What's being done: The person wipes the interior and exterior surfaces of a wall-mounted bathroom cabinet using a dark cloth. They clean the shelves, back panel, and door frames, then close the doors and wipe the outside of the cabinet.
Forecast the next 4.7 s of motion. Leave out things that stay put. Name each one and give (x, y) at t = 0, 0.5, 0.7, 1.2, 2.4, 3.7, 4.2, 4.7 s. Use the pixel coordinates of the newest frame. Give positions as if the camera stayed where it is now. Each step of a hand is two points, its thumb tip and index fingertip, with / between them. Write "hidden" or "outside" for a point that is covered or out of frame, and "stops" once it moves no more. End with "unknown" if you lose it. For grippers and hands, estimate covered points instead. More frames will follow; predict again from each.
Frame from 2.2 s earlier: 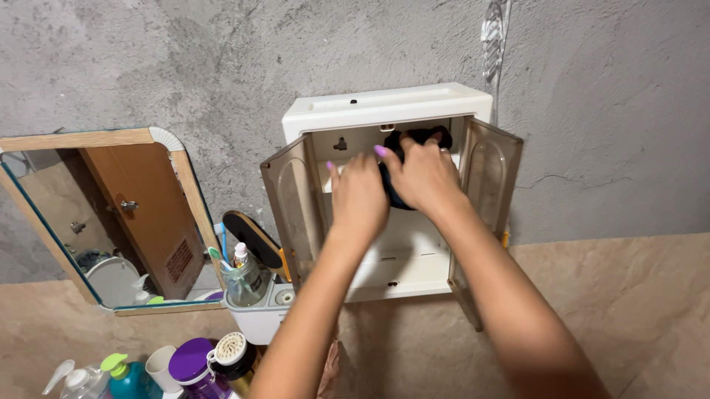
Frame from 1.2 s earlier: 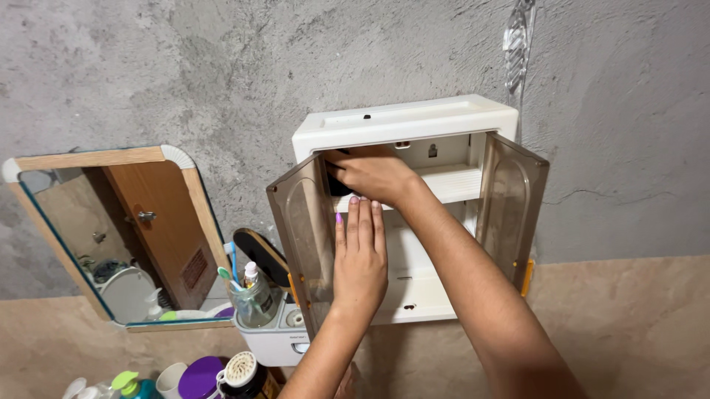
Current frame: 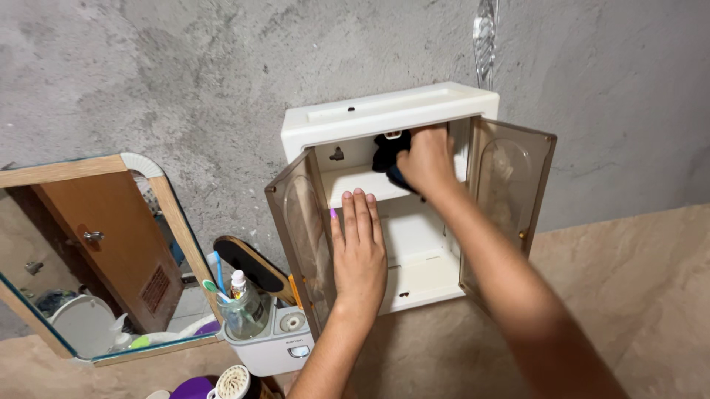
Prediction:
dark cloth: (390, 157) (334, 170) (337, 170) (411, 157) (338, 170) (357, 180) (375, 212) (348, 195)
left hand: (370, 239)/(367, 196) (370, 238)/(367, 197) (371, 236)/(367, 195) (369, 237)/(368, 194) (369, 243)/(379, 200) (368, 249)/(361, 210) (366, 266)/(359, 228) (370, 281)/(359, 247)
right hand: (408, 151)/(407, 136) (350, 163)/(322, 147) (350, 160)/(330, 143) (414, 149)/(425, 116) (351, 187)/(333, 152) (375, 184)/(342, 186) (405, 209)/(390, 215) (353, 223)/(348, 210)

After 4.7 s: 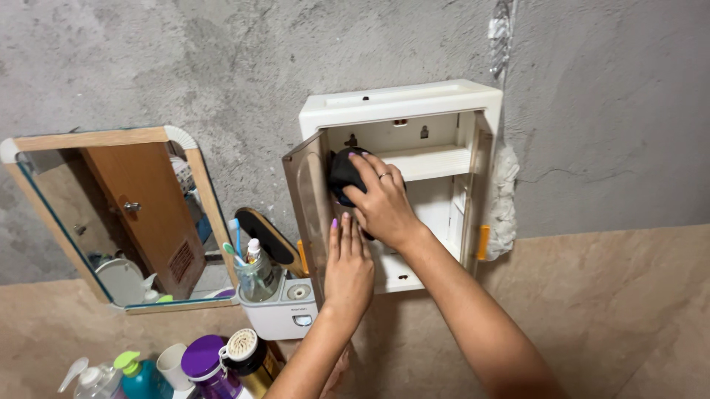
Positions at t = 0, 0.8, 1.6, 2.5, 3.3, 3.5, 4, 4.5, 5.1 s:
dark cloth: (348, 177) (431, 167) (414, 245) (461, 137) (434, 121) (428, 125) (377, 132) (436, 107) (578, 36)
translucent brown cabinet door with orange handle: (479, 199) (479, 199) (479, 199) (479, 199) (479, 199) (479, 199) (479, 199) (450, 202) (435, 209)
left hand: (364, 260)/(357, 228) (359, 266)/(354, 229) (366, 295)/(369, 257) (407, 337)/(400, 299) (361, 322)/(374, 296) (360, 321)/(376, 295) (400, 324)/(409, 290) (425, 306)/(436, 268) (414, 292)/(417, 269)
right hand: (351, 203)/(348, 191) (433, 202)/(432, 195) (429, 263)/(413, 237) (401, 93)/(416, 68) (409, 87)/(419, 77) (390, 90)/(404, 86) (338, 95)/(338, 88) (433, 63)/(435, 59) outside

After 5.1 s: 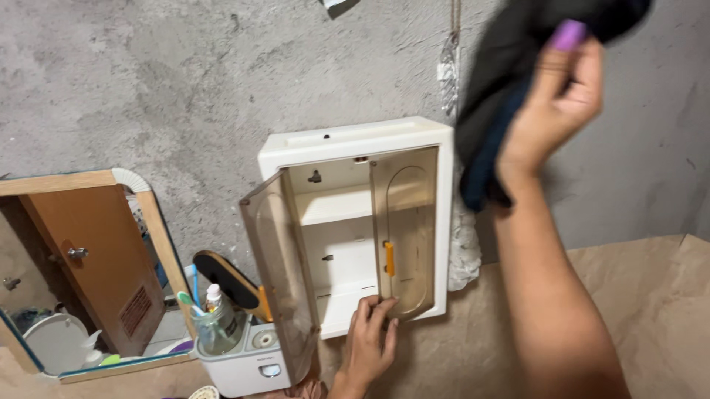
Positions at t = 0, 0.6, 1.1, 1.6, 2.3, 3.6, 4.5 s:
dark cloth: (516, 78) (457, 186) (446, 226) (440, 252) (445, 198) (438, 351) (445, 302)
translucent brown cabinet door with orange handle: (405, 236) (431, 239) (406, 235) stops
left hand: (390, 321)/(391, 298) (445, 179)/(441, 136) (446, 149)/(444, 117) (445, 151)/(442, 118) (448, 149)/(445, 117) (452, 157)/(422, 127) (448, 154)/(419, 129)
right hand: (573, 33)/(564, 28) (449, 176)/(475, 153) (449, 208)/(449, 187) (442, 238)/(448, 225) (449, 147)/(437, 141) (438, 298)/(431, 295) (442, 281)/(432, 270)

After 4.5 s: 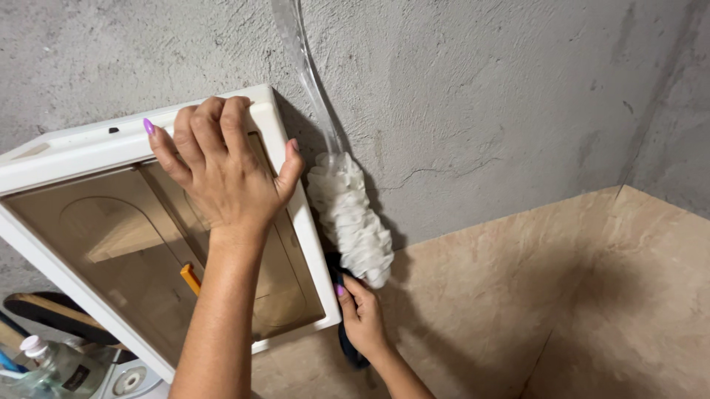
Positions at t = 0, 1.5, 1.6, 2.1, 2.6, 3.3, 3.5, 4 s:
dark cloth: (345, 310) (327, 251) (329, 249) (333, 310) (335, 290) (341, 352) (334, 321) (336, 306)
left hand: (288, 142)/(237, 111) (291, 147)/(239, 111) (292, 145)/(240, 110) (295, 147)/(246, 105) (301, 150)/(254, 109) stops
right hand: (338, 287)/(331, 272) (329, 229)/(330, 192) (324, 234)/(322, 201) (339, 295)/(328, 274) (337, 297)/(330, 269) (354, 337)/(341, 318) (346, 310)/(331, 291) (350, 302)/(331, 277)

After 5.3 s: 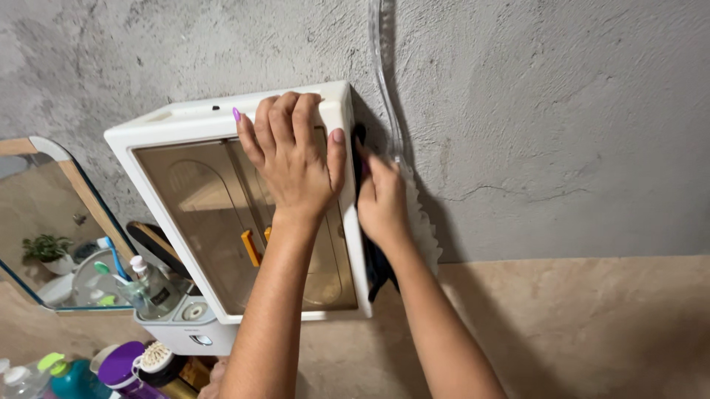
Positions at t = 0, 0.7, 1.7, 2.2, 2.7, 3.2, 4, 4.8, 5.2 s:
dark cloth: (371, 238) (382, 363) (314, 332) (384, 333) (343, 313) (319, 187) (192, 244) (240, 347) (175, 356)
left hand: (337, 128)/(312, 97) (343, 127)/(314, 87) (226, 261)/(197, 228) (233, 265)/(204, 229) (234, 256)/(204, 230) (229, 260)/(202, 234) (153, 292)/(134, 249) (204, 358)/(214, 337) outside/(188, 344)
right hand: (372, 177)/(360, 144) (386, 332)/(380, 315) (271, 331)/(267, 311) (359, 329)/(348, 311) (332, 324)/(322, 292) (322, 190)/(298, 133) (159, 250)/(151, 222) (242, 374)/(233, 345) (179, 352)/(178, 320)

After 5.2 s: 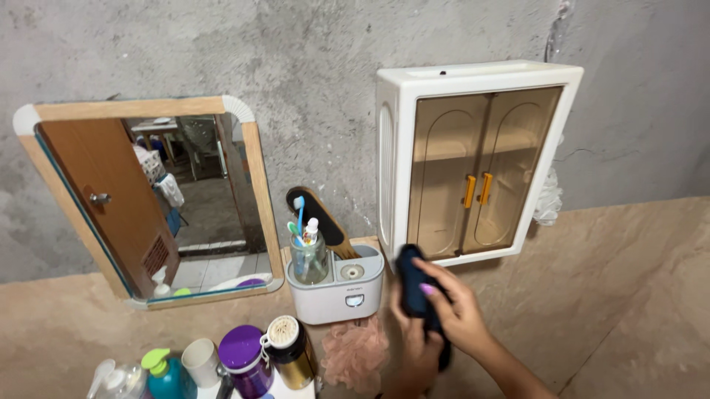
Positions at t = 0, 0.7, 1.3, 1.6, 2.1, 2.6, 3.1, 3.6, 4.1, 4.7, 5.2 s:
dark cloth: (419, 294) (376, 142) (372, 205) (368, 178) (369, 214) (378, 226) (377, 191) (384, 230) (377, 178) (365, 209) (371, 206)
left hand: (435, 329)/(416, 287) (370, 144)/(364, 108) (388, 203)/(388, 178) (389, 169)/(385, 142) (388, 214)/(381, 191) (401, 221)/(386, 200) (390, 190)/(389, 163) (414, 232)/(392, 212) (401, 191)/(402, 165) (388, 209)/(382, 184) (393, 208)/(385, 183)
right hand: (426, 288)/(417, 262) (400, 227)/(416, 190) (414, 212)/(424, 178) (414, 213)/(424, 179) (410, 211)/(417, 180) (415, 207)/(423, 177) (419, 209)/(427, 180) (420, 213)/(425, 185) (412, 210)/(423, 184) (405, 217)/(418, 192) (409, 216)/(420, 192)

